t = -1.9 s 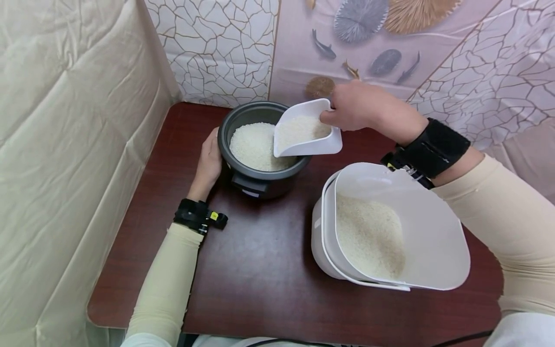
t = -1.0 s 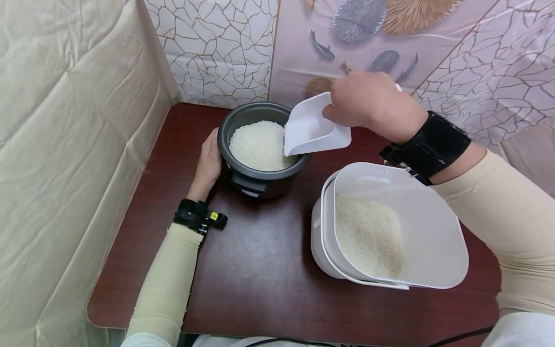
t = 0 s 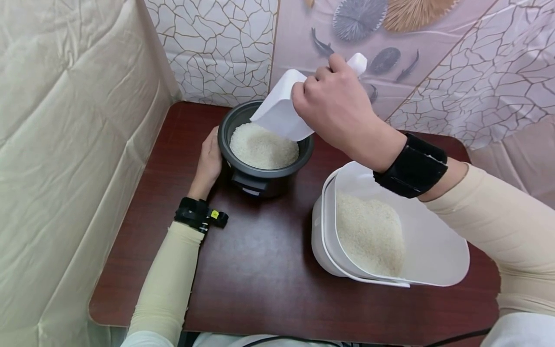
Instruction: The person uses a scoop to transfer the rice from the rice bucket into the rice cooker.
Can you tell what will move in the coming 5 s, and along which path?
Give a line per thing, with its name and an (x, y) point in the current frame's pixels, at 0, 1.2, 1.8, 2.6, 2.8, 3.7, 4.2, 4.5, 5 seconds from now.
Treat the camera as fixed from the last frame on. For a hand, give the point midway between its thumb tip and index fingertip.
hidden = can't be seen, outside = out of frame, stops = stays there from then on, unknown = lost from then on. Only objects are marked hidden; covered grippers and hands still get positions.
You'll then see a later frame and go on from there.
white plastic rice scoop: (288, 108) (293, 108) (328, 125) (395, 185) (401, 197) (400, 214) (398, 215) (385, 205) (381, 202)
right hand: (323, 94) (333, 99) (371, 121) (425, 175) (429, 186) (430, 212) (426, 218) (418, 209) (412, 206)

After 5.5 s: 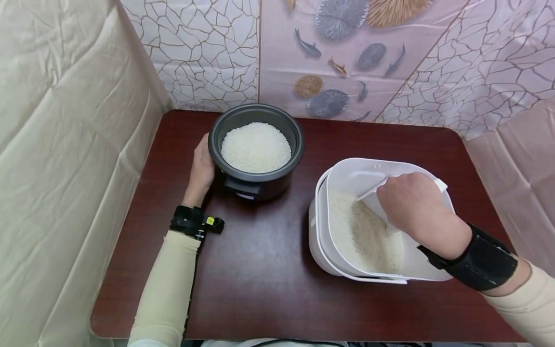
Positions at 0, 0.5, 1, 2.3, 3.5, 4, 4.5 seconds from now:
white plastic rice scoop: (373, 199) (373, 202) (374, 207) (362, 217) (357, 226) (359, 226) (365, 226)
right hand: (403, 200) (401, 199) (399, 200) (385, 202) (382, 206) (387, 208) (393, 214)

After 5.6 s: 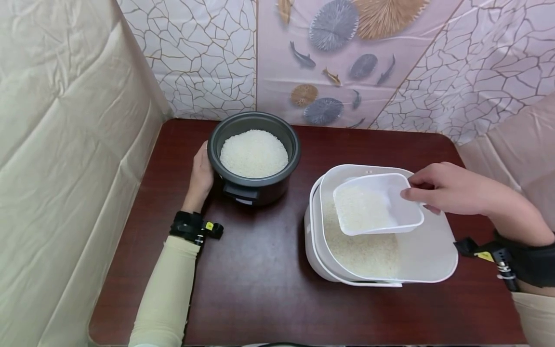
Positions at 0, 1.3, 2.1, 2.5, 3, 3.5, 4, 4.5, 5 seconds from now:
white plastic rice scoop: (380, 203) (382, 186) (341, 145) (298, 133) (275, 126) (264, 135) (263, 137) (269, 137) (280, 134)
right hand: (416, 199) (420, 184) (380, 145) (336, 128) (308, 119) (298, 123) (292, 125) (296, 124) (301, 120)

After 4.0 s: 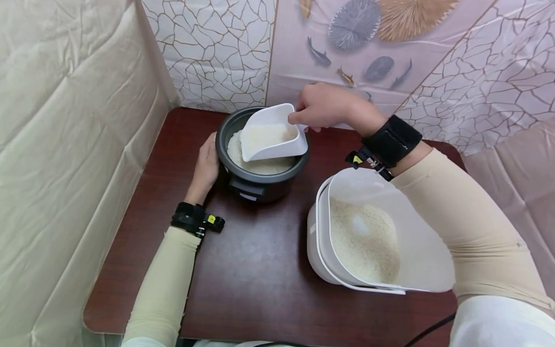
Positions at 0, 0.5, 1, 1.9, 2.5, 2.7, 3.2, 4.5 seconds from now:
white plastic rice scoop: (276, 134) (282, 134) (293, 131) (307, 128) (302, 121) (297, 118) (297, 118) (356, 140)
right hand: (306, 124) (311, 123) (316, 119) (329, 113) (330, 108) (328, 105) (331, 111) (401, 144)

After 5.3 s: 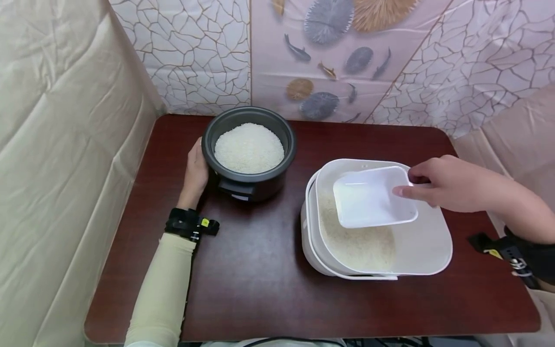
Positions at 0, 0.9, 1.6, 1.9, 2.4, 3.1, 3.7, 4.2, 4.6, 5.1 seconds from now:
white plastic rice scoop: (376, 197) (352, 202) (344, 204) (343, 206) (342, 210) (345, 221) (346, 228) (348, 232) stops
right hand: (411, 194) (374, 199) (357, 201) (357, 198) (356, 197) (355, 200) (358, 202) (359, 204) stops

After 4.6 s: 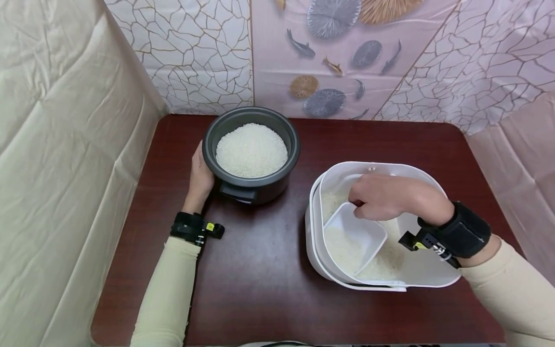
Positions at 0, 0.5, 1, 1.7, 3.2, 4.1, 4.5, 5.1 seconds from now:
white plastic rice scoop: (355, 237) (357, 238) (360, 236) (366, 229) (372, 191) (315, 138) (284, 128) (266, 128)
right hand: (367, 208) (370, 211) (370, 211) (385, 201) (393, 169) (344, 119) (317, 108) (298, 103)

